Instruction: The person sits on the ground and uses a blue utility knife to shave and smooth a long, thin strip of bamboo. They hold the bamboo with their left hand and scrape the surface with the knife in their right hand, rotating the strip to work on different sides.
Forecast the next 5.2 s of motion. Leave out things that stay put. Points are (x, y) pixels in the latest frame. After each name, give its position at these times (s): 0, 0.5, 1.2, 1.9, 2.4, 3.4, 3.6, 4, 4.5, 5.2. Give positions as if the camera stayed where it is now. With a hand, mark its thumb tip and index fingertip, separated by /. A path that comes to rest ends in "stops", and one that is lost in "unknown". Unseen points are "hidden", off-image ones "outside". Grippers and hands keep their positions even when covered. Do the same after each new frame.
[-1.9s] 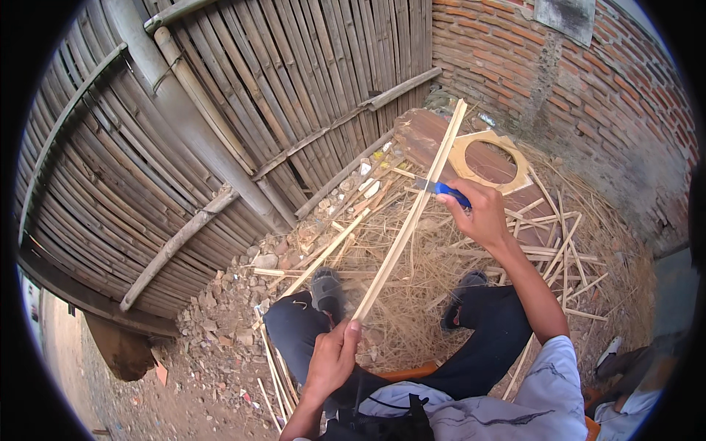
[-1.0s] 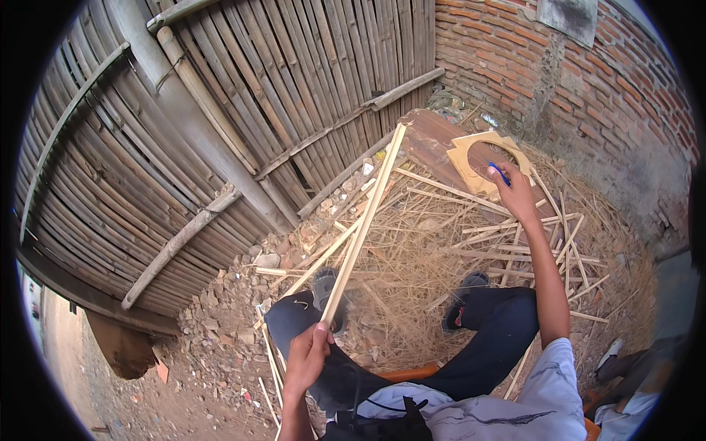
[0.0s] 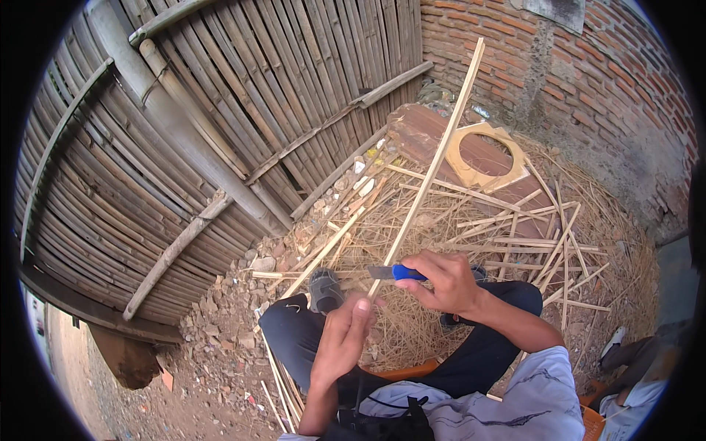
long pale bamboo strip: (429, 178) (428, 167) (424, 164) (421, 170) (420, 188) (417, 178) (415, 177) (419, 170) (419, 176) (413, 210)
blue utility knife: (402, 272) (393, 283) (386, 289) (387, 285) (421, 235) (392, 277) (382, 291) (385, 288) (386, 285) (431, 216)
left hand: (365, 299)/(379, 306) (371, 294)/(378, 294) (387, 295)/(376, 294) (380, 294)/(375, 289) (374, 301)/(372, 308) (375, 301)/(375, 302) (390, 304)/(378, 291) (388, 300)/(382, 299) (381, 298)/(380, 308) (356, 315)/(356, 342)
right hand: (397, 285)/(403, 266) (390, 295)/(397, 274) (389, 301)/(391, 282) (387, 297)/(392, 278) (412, 252)/(422, 236) (389, 289)/(396, 272) (383, 302)/(388, 284) (389, 299)/(391, 281) (391, 291)/(395, 273) (432, 215)/(440, 205)

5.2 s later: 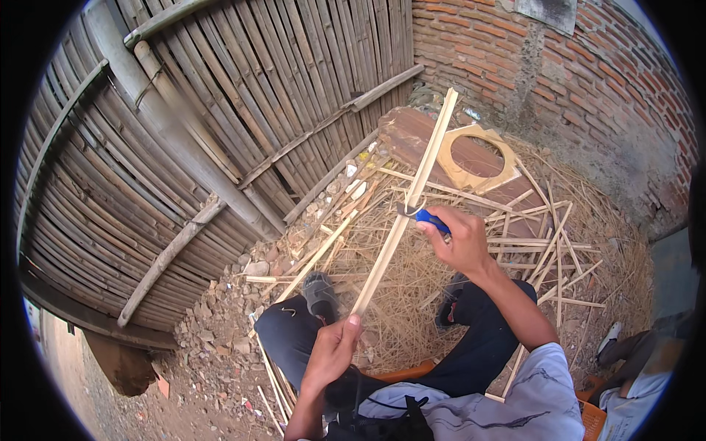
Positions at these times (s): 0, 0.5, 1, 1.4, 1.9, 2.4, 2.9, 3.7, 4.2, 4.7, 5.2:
long pale bamboo strip: (406, 212) (402, 236) (416, 223) (399, 241) (359, 281) (380, 226) (399, 227) (382, 286) (373, 253) (403, 221) (404, 216)
blue utility knife: (425, 217) (453, 190) (456, 192) (444, 196) (483, 173) (391, 269) (400, 254) (500, 153) (423, 224) (394, 272) (394, 271)
left hand: (352, 317)/(353, 344) (350, 339)/(348, 345) (372, 305)/(378, 299) (359, 313)/(368, 318) (331, 333)/(341, 343) (350, 301)/(362, 311) (366, 300)/(370, 312) (341, 342)/(343, 357) (342, 313)/(354, 311) (370, 300)/(367, 286) (372, 300)/(371, 284)
right hand: (425, 216)/(433, 206) (447, 192)/(452, 193) (447, 198)/(453, 191) (439, 203)/(445, 193) (478, 169)/(480, 171) (388, 279)/(394, 262) (397, 265)/(403, 248) (492, 155)/(495, 159) (419, 231)/(425, 222) (391, 284)/(399, 266) (390, 283)/(399, 265)

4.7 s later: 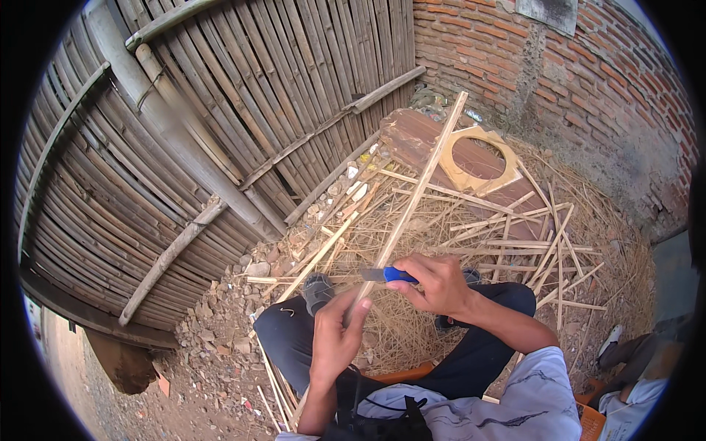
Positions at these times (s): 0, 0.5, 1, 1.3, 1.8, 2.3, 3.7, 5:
long pale bamboo strip: (402, 224) (403, 218) (399, 251) (392, 279) (366, 251) (395, 221) (364, 257) (389, 237)
blue utility knife: (392, 275) (391, 273) (443, 208) (483, 169) (422, 228) (386, 281) (486, 174) (403, 245)
left hand: (368, 302)/(365, 287) (370, 301)/(369, 285) (361, 320)/(368, 311) (350, 341)/(358, 334) (345, 316)/(343, 303) (369, 303)/(360, 287) (334, 326)/(344, 323) (352, 315)/(360, 313)
right hand: (388, 286)/(396, 268) (388, 285)/(397, 267) (437, 213)/(445, 204) (475, 170)/(478, 169) (417, 235)/(422, 226) (383, 293)/(390, 274) (475, 172)/(477, 173) (400, 253)/(407, 238)

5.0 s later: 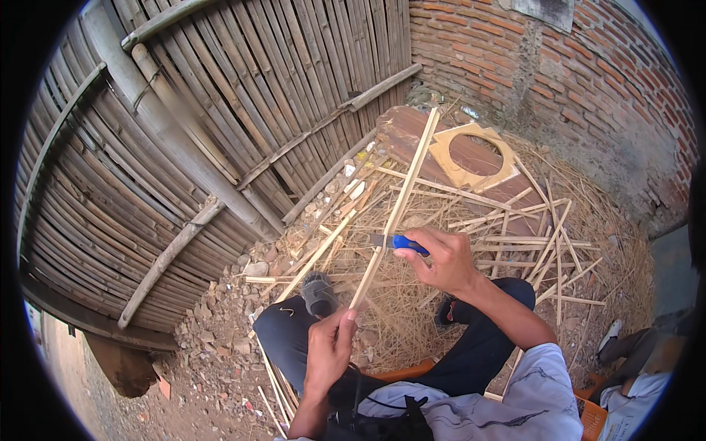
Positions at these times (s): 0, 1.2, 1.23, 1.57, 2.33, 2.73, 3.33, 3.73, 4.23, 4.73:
long pale bamboo strip: (387, 235) (390, 271) (391, 271) (396, 259) (382, 225) (380, 226) (380, 259) (356, 282) (370, 253) (383, 237)
blue utility knife: (402, 243) (452, 204) (453, 204) (448, 205) (383, 272) (385, 268) (433, 205) (474, 171) (424, 222) (387, 269)
left hand: (352, 314)/(360, 312) (350, 330)/(363, 331) (351, 330)/(363, 329) (366, 318)/(372, 317) (360, 287)/(365, 286) (359, 290)/(365, 290) (355, 314)/(358, 316) (335, 331)/(342, 335) (349, 311)/(355, 313) (362, 298)/(367, 296)
right hand: (399, 250)/(405, 235) (426, 211)/(420, 207) (425, 211)/(421, 208) (421, 214)/(422, 210) (382, 285)/(388, 266) (386, 279)/(392, 261) (426, 215)/(433, 204) (467, 171)/(471, 172) (416, 230)/(419, 220) (384, 283)/(394, 262)

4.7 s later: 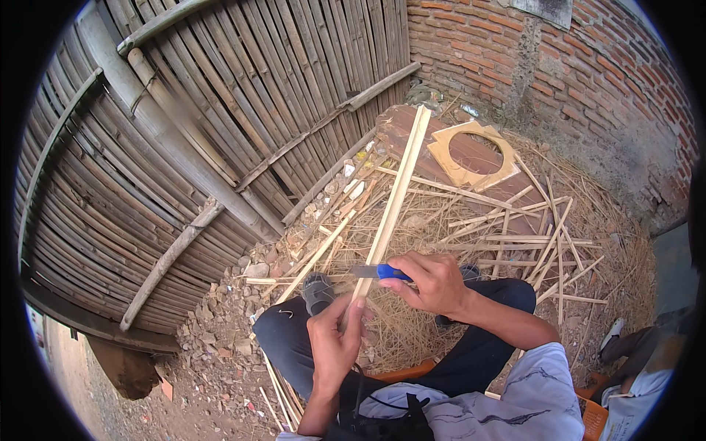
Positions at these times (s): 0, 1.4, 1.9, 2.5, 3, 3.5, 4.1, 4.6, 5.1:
long pale bamboo strip: (382, 238) (367, 290) (357, 263) (375, 252) (374, 263) (365, 294) (369, 299) (382, 292) (328, 288)
blue utility knife: (385, 271) (480, 154) (405, 239) (384, 265) (402, 240) (464, 170) (445, 206) (442, 213) (442, 271)
left hand: (360, 300)/(365, 298) (336, 340)/(341, 341) (339, 316)/(347, 316) (356, 307)/(356, 304) (350, 315)/(350, 308) (340, 343)/(341, 337) (346, 336)/(351, 339) (370, 305)/(379, 304) (322, 298)/(334, 309)
right hand: (383, 285)/(392, 264) (471, 158)/(474, 159) (399, 248)/(405, 233) (381, 279)/(389, 262) (396, 253)/(405, 236) (457, 172)/(463, 170) (423, 210)/(412, 209) (415, 222)/(412, 224) (449, 277)/(450, 263)

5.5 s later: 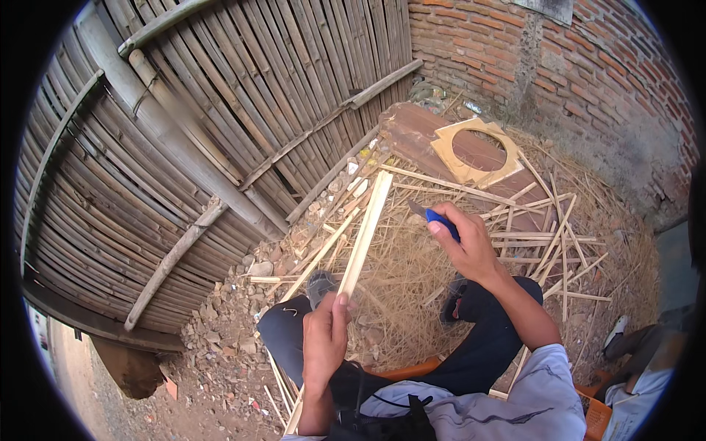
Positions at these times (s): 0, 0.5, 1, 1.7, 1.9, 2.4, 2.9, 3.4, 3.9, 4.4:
long pale bamboo strip: (349, 280) (373, 273) (372, 279) (358, 292) (365, 280) (370, 281) (364, 311) (364, 284) (371, 285) (360, 316)
blue utility knife: (435, 218) (393, 269) (403, 256) (411, 247) (391, 273) (391, 273) (461, 189) (394, 270) (399, 264) (465, 183)
left hand: (340, 298)/(350, 307) (364, 293)/(372, 299) (363, 298)/(372, 307) (349, 308)/(363, 322) (354, 299)/(368, 315) (358, 297)/(373, 317) (350, 318)/(364, 339) (354, 301)/(367, 319) (361, 303)/(371, 320) (348, 326)/(359, 345)
right hand: (424, 232)/(430, 220) (392, 282)/(397, 262) (402, 265)/(410, 248) (408, 256)/(415, 238) (388, 284)/(395, 265) (390, 283)/(398, 264) (442, 206)/(450, 195) (391, 282)/(396, 262) (398, 274)/(404, 255) (453, 195)/(462, 184)

